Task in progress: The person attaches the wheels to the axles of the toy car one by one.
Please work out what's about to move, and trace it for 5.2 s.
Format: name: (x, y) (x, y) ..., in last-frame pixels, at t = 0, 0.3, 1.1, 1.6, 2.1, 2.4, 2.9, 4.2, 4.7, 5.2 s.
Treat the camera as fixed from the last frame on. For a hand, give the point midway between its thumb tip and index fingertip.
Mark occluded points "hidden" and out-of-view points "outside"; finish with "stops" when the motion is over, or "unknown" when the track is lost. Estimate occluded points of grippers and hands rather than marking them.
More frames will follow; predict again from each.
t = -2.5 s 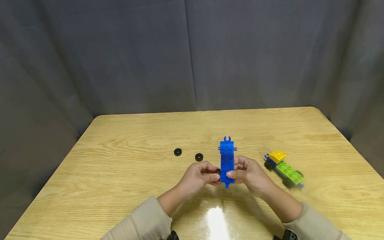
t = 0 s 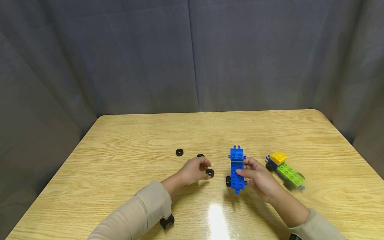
blue toy car body: (238, 169) (237, 170) (238, 171) (236, 172) (235, 171) (234, 172) (234, 173) (230, 175) (228, 176) (227, 178)
black toy wheel: (228, 181) (228, 182) (229, 183) (228, 183) (227, 183) (226, 183) (226, 185) (224, 190) (221, 190) (221, 193)
black toy wheel: (210, 173) (210, 173) (210, 173) (210, 172) (212, 167) (213, 164) (215, 161) (218, 160) (216, 161) (216, 163)
left hand: (211, 168) (212, 170) (212, 171) (212, 170) (214, 165) (214, 163) (217, 160) (218, 159) (216, 162) (217, 164)
right hand: (237, 165) (237, 164) (234, 163) (233, 163) (232, 163) (232, 162) (232, 161) (229, 161) (228, 162) (228, 165)

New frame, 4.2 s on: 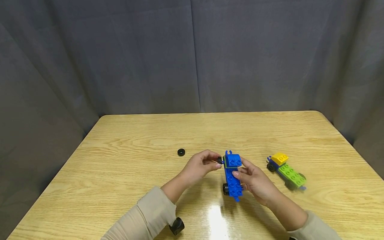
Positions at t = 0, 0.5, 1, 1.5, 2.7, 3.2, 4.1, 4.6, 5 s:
blue toy car body: (232, 175) (229, 176) (229, 178) (229, 181) (230, 174) (229, 171) (228, 165) (230, 165) (228, 170)
black toy wheel: (226, 189) (223, 189) (223, 192) (222, 194) (225, 189) (222, 186) (229, 181) (240, 181) hidden
left hand: (220, 159) (218, 162) (219, 164) (218, 165) (220, 159) (218, 156) (211, 156) (199, 148) (188, 144)
right hand: (231, 161) (229, 162) (230, 165) (229, 165) (228, 159) (223, 174) (228, 169) (232, 170) (231, 170)

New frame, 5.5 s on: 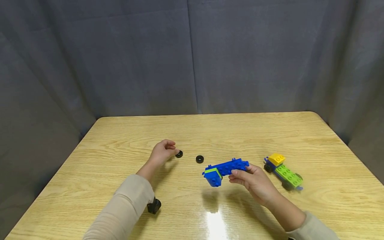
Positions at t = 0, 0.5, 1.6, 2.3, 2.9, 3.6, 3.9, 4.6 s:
blue toy car body: (225, 169) (226, 169) (231, 172) (230, 174) (230, 176) (228, 181) (227, 183) (226, 184)
black toy wheel: hidden hidden hidden (246, 168) (245, 168) (242, 169) (240, 170) (238, 172)
black toy wheel: (179, 154) (179, 153) (180, 153) (179, 154) (191, 154) (207, 158) (211, 161) (218, 166)
left hand: (179, 146) (181, 149) (184, 151) (184, 152) (194, 153) (207, 154) (211, 158) (217, 163)
right hand: (230, 167) (231, 165) (233, 159) (233, 161) (231, 160) (229, 164) (228, 165) (225, 168)

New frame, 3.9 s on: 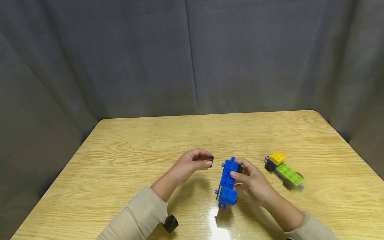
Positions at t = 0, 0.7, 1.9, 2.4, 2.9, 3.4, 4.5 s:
blue toy car body: (227, 182) (226, 183) (230, 182) (229, 178) (227, 175) (229, 172) (232, 168)
black toy wheel: (241, 169) (239, 171) (243, 169) (238, 164) (235, 160) (238, 159) (240, 155)
black toy wheel: (235, 201) (235, 200) (238, 199) (239, 193) (238, 188) (239, 186) (242, 181)
black toy wheel: (211, 161) (217, 165) (223, 164) (220, 161) (218, 159) (221, 159) (223, 154)
left hand: (212, 158) (218, 163) (224, 164) (220, 160) (218, 157) (208, 152) (202, 156)

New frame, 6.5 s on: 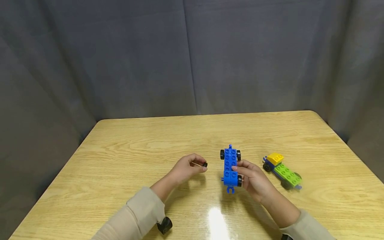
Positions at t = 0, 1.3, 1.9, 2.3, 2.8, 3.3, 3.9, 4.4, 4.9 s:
black toy wheel: (240, 181) (237, 180) (234, 181) (232, 182) (232, 180) (231, 182) (229, 180) (228, 179) (223, 182)
black toy wheel: (222, 155) (221, 153) (223, 153) (223, 151) (226, 149) (223, 150) (223, 149) (225, 147) (225, 151)
black toy wheel: (205, 165) (216, 176) (215, 174) (214, 173) (215, 172) (215, 172) (213, 170) (212, 170) (209, 171)
left hand: (207, 163) (216, 172) (216, 171) (215, 170) (216, 169) (216, 170) (214, 166) (218, 166) (214, 168)

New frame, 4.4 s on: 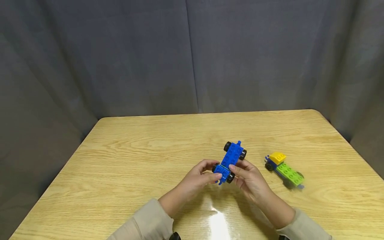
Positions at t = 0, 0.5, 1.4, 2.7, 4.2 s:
blue toy car body: (229, 162) (226, 165) (225, 170) (223, 169) (223, 176)
black toy wheel: (243, 155) (242, 161) (240, 171) (237, 170) (235, 180)
black toy wheel: (230, 178) (225, 182) (219, 184) (221, 158) (226, 164)
black toy wheel: (227, 146) (227, 150) (231, 156) (227, 182) (221, 187)
left hand: (219, 165) (216, 167) (212, 167) (213, 150) (220, 154)
right hand: (228, 160) (230, 160) (243, 156) (235, 172) (227, 183)

